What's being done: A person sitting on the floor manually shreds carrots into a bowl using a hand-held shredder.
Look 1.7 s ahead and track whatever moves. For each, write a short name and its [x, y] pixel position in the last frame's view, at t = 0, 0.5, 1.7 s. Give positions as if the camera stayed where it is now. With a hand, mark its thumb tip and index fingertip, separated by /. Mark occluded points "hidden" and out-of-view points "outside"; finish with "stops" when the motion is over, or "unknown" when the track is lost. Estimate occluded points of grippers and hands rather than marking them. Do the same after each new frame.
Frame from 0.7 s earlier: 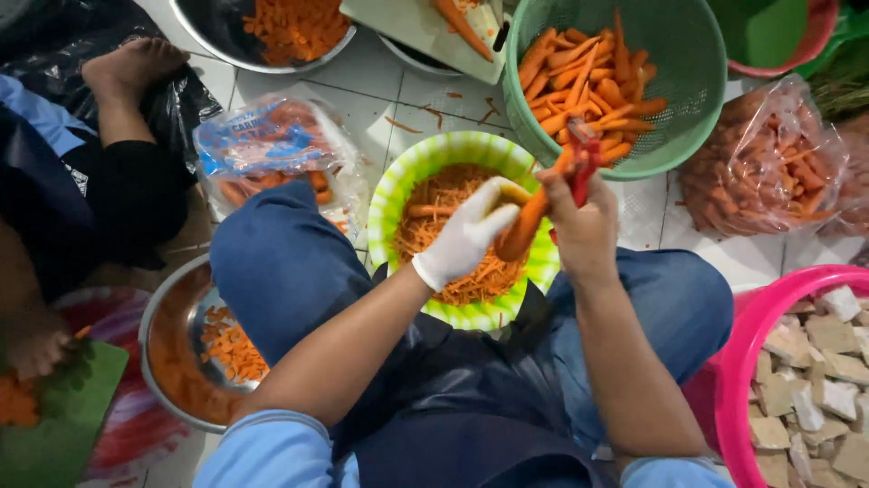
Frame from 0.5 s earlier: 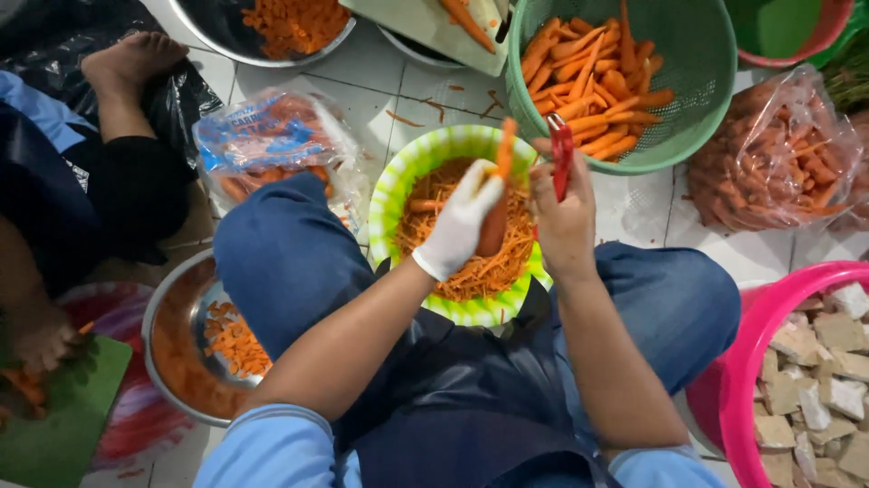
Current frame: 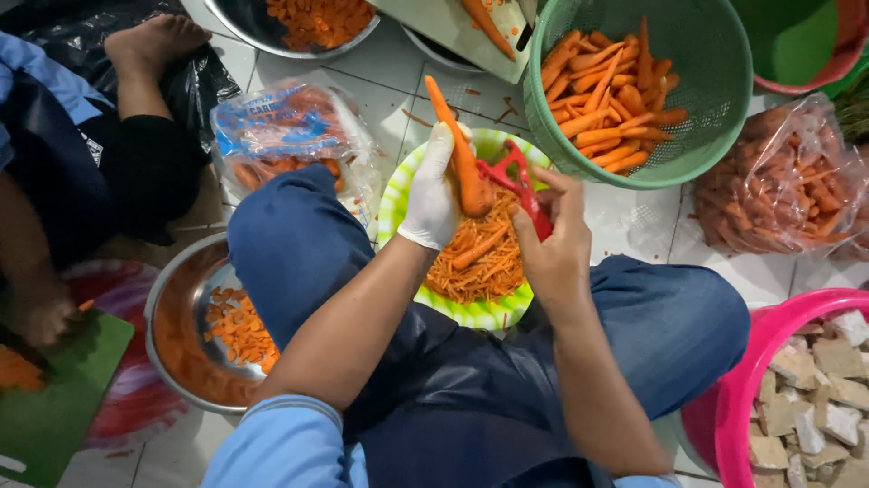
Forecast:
large whole carrot: [460, 153] [444, 142] [424, 142]
red hand-held peeler: [521, 190] [510, 241] [491, 269]
left hand: [436, 129]/[464, 134] [412, 116]/[438, 119] [400, 110]/[429, 110]
right hand: [517, 217]/[530, 175] [514, 260]/[518, 248] [501, 285]/[504, 273]

